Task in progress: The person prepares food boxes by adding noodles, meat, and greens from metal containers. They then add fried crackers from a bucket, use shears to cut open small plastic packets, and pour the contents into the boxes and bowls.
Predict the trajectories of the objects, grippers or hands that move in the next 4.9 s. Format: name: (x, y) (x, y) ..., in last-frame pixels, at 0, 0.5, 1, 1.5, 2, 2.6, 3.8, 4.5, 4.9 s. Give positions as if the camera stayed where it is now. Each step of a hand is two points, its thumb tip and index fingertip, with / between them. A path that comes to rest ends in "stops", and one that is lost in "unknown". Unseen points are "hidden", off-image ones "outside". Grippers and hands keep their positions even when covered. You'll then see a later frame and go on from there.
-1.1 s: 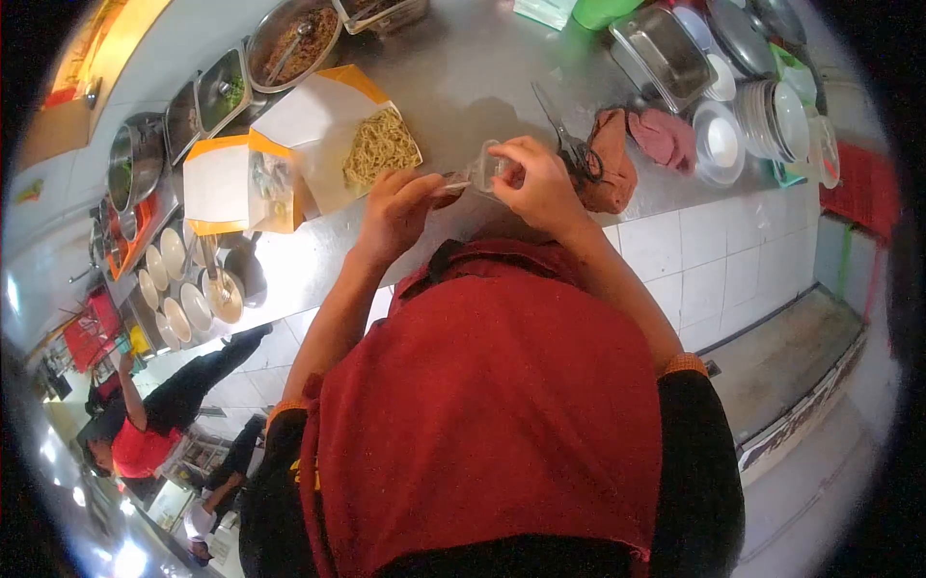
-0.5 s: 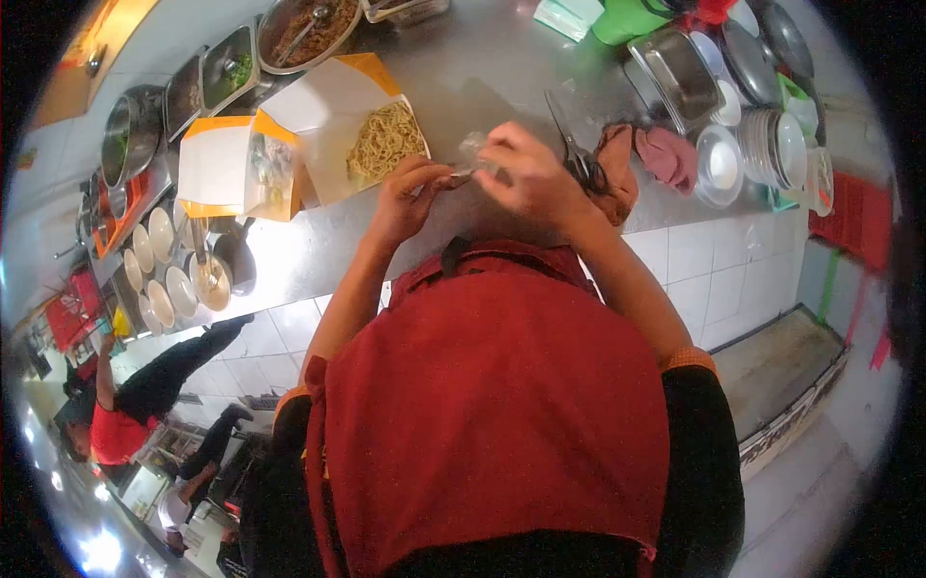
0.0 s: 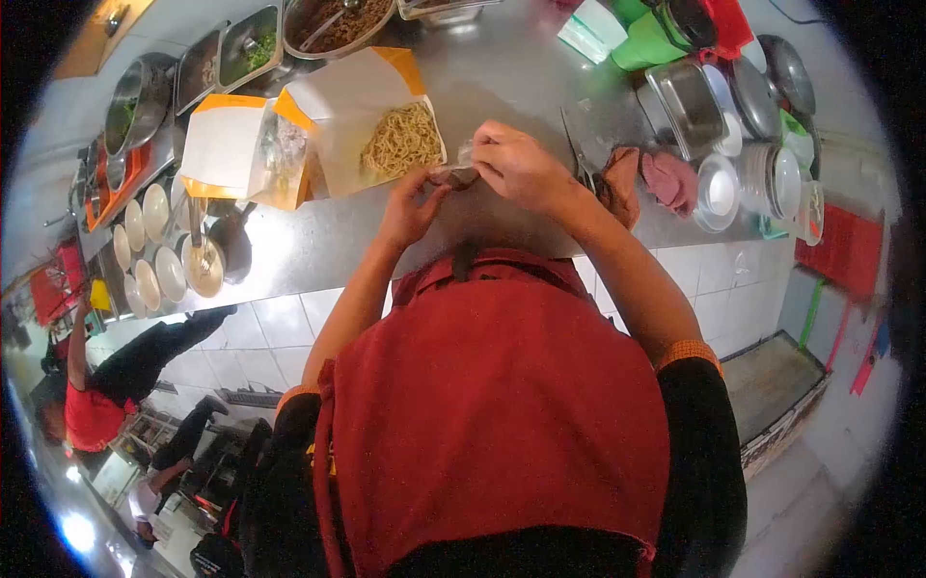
small clear plastic packet of brown sauce: (456, 175) (464, 167) (461, 152) (356, 153) (304, 169) (331, 174) (335, 166) (326, 171) (271, 196)
left hand: (445, 185)/(442, 171) (443, 176)/(438, 172) (458, 162)/(447, 152) (359, 171)/(339, 175) (294, 191)/(274, 189) (290, 202)/(273, 196) (314, 183)/(299, 181) (312, 186)/(297, 185) (260, 212)/(249, 217)
right hand: (479, 162)/(483, 158) (491, 156)/(492, 152) (486, 145)/(487, 137) (384, 122)/(380, 113) (339, 101)/(324, 100) (403, 119)/(404, 107) (389, 140)/(392, 121) (370, 149)/(374, 133) (312, 169)/(312, 153)

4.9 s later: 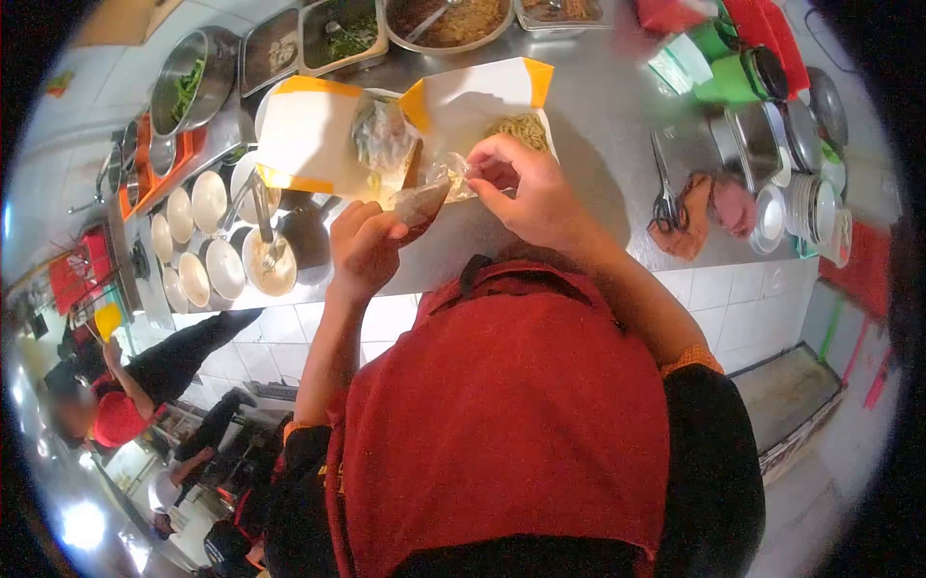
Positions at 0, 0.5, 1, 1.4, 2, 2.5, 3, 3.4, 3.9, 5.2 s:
small clear plastic packet of brown sauce: (425, 199) (364, 224) (318, 247) (278, 285) (205, 262) (196, 239) (195, 235) (194, 236) (195, 232) (192, 226)
left hand: (409, 216)/(394, 219) (346, 241)/(338, 246) (312, 260)/(304, 268) (266, 297)/(265, 303) (203, 276)/(200, 280) (193, 252)/(190, 254) (191, 250)/(189, 252) (192, 252)/(188, 251) (191, 249)/(189, 249) (185, 243)/(183, 242)
right hand: (476, 178)/(478, 161) (406, 199)/(405, 184) (356, 219)/(351, 201) (303, 246)/(299, 235) (221, 242)/(219, 232) (212, 221)/(209, 211) (210, 218)/(206, 210) (209, 218)/(205, 210) (209, 219)/(205, 212) (207, 226)/(202, 216)

